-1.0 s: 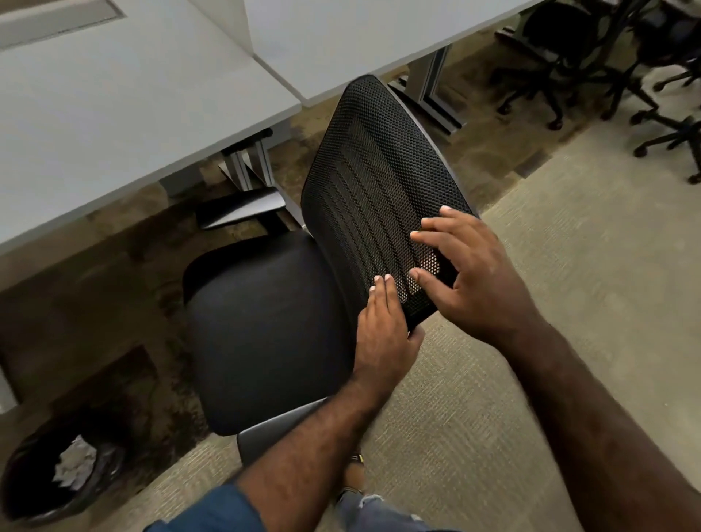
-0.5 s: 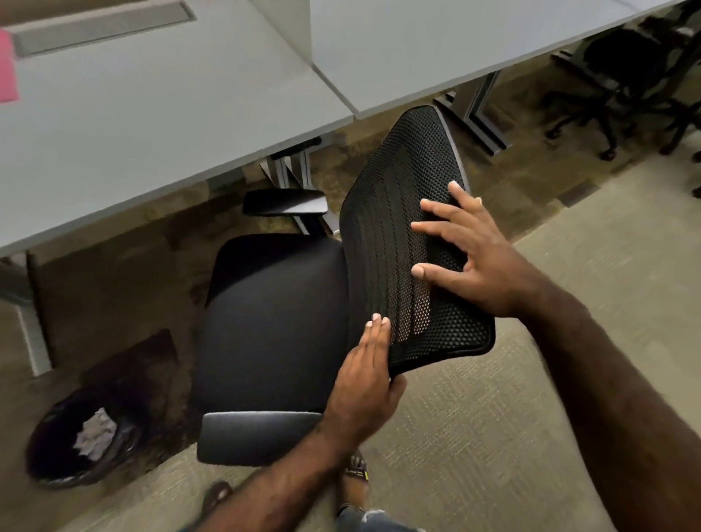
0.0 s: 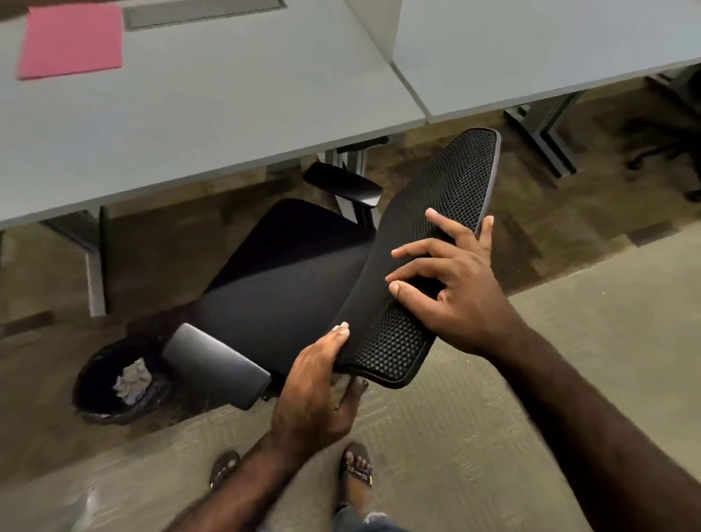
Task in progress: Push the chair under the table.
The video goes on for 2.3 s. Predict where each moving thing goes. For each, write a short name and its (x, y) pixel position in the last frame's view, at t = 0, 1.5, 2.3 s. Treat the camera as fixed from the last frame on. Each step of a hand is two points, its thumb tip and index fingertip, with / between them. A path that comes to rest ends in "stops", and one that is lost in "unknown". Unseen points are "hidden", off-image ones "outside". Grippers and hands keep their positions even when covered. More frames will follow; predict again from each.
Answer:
black mesh office chair: (372, 285) (160, 196) (198, 178)
left hand: (355, 373)/(343, 328) (81, 171)/(99, 175) (131, 160)/(140, 159)
right hand: (399, 283)/(395, 282) (150, 174)/(195, 157) (192, 155)/(230, 138)

